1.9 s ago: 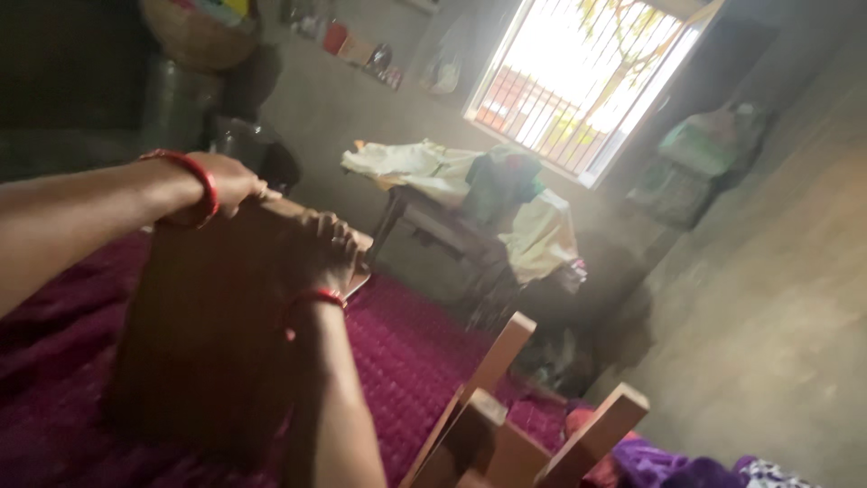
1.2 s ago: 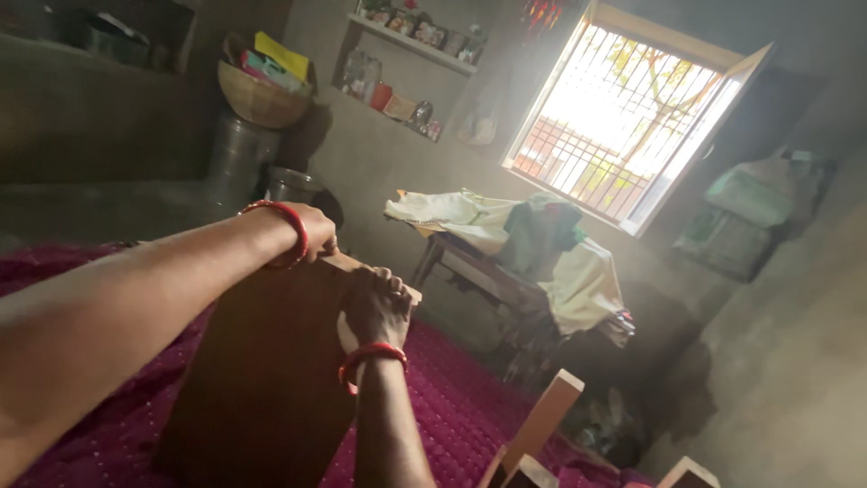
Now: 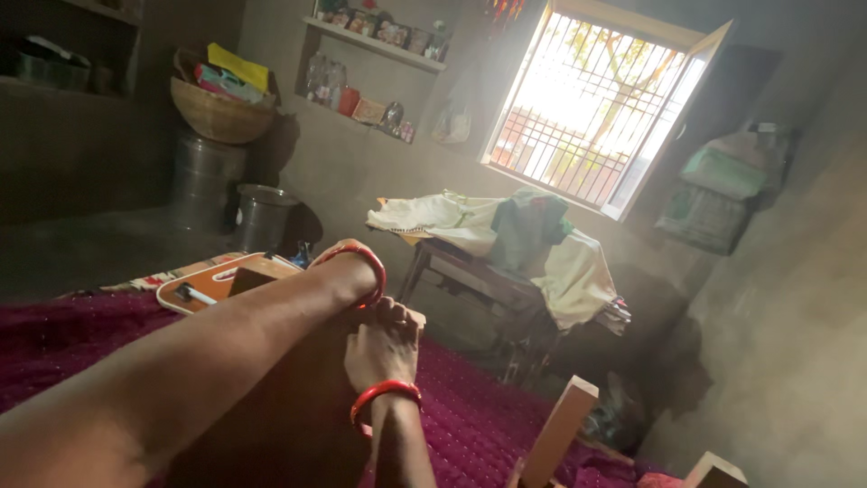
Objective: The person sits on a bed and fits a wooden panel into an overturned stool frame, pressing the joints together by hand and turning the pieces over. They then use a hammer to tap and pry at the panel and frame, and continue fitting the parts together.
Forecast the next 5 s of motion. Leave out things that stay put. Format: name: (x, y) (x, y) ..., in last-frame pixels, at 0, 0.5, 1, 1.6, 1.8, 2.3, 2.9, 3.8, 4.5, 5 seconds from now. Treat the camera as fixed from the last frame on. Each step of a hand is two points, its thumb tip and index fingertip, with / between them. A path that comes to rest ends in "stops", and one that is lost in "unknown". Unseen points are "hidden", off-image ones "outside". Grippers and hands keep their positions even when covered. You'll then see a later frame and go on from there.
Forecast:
low wooden plank stool: (278, 404) (266, 403) (281, 405) (281, 412) (287, 403) (286, 383) (290, 401) (298, 400) (301, 400) (311, 402)
left hand: (346, 318)/(349, 301) (342, 317)/(347, 300) (330, 311)/(336, 293) (316, 315)/(318, 303) (318, 312)/(319, 303) (337, 302)/(338, 297) (315, 330)/(345, 286) (307, 294)/(300, 275) (330, 300)/(329, 279) (391, 326)/(366, 287)
right hand: (352, 334)/(367, 314) (347, 336)/(368, 304) (353, 333)/(366, 297) (360, 341)/(369, 301) (360, 342)/(370, 300) (363, 354)/(372, 307) (371, 338)/(365, 309) (382, 314)/(389, 319) (404, 305)/(404, 314) (426, 313)/(423, 318)

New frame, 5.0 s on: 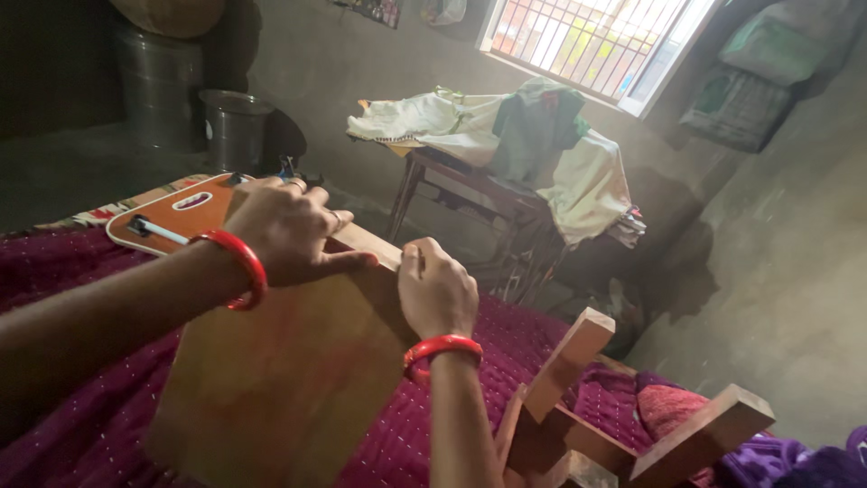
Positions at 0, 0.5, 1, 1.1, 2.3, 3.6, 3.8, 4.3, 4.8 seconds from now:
low wooden plank stool: (284, 359) (295, 357) (301, 349) (294, 351) (329, 363) (342, 348) (342, 353) (328, 360) (335, 352)
left hand: (371, 266)/(338, 219) (380, 266)/(359, 223) (393, 292)/(406, 253) (393, 303)/(409, 261) (410, 305)/(401, 274) (349, 286)/(385, 239) (341, 296)/(380, 249) (350, 319)/(384, 238) (324, 312)/(340, 227)
right hand: (413, 246)/(411, 252) (426, 257)/(426, 263) (426, 254)/(424, 261) (423, 254)/(423, 262) (437, 359)/(450, 353) (418, 228)/(419, 217) (427, 215)/(428, 203) (422, 221)/(428, 214) (435, 222)/(436, 241)

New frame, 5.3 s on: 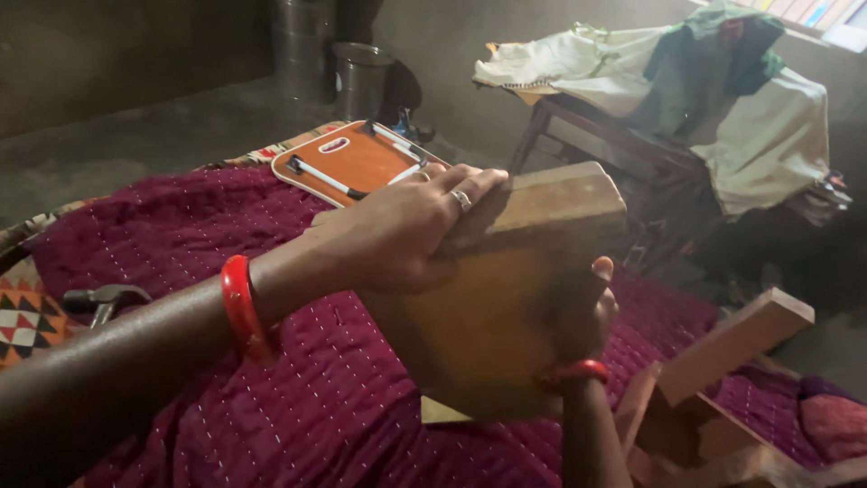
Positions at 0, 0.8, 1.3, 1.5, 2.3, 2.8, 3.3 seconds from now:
low wooden plank stool: (474, 301) (449, 271) (370, 278) (355, 280) (318, 294) stops
left hand: (449, 257)/(492, 164) (381, 223)/(399, 160) (348, 202)/(338, 142) (309, 189)/(303, 148) (186, 227)/(177, 198) (300, 304)/(321, 234) (279, 316)/(323, 232)
right hand: (607, 271)/(581, 299) (557, 335)/(570, 310) (496, 305)/(503, 281) (471, 295)/(476, 272) (373, 303)/(373, 263) (392, 331)/(395, 272) (413, 311)/(402, 279)

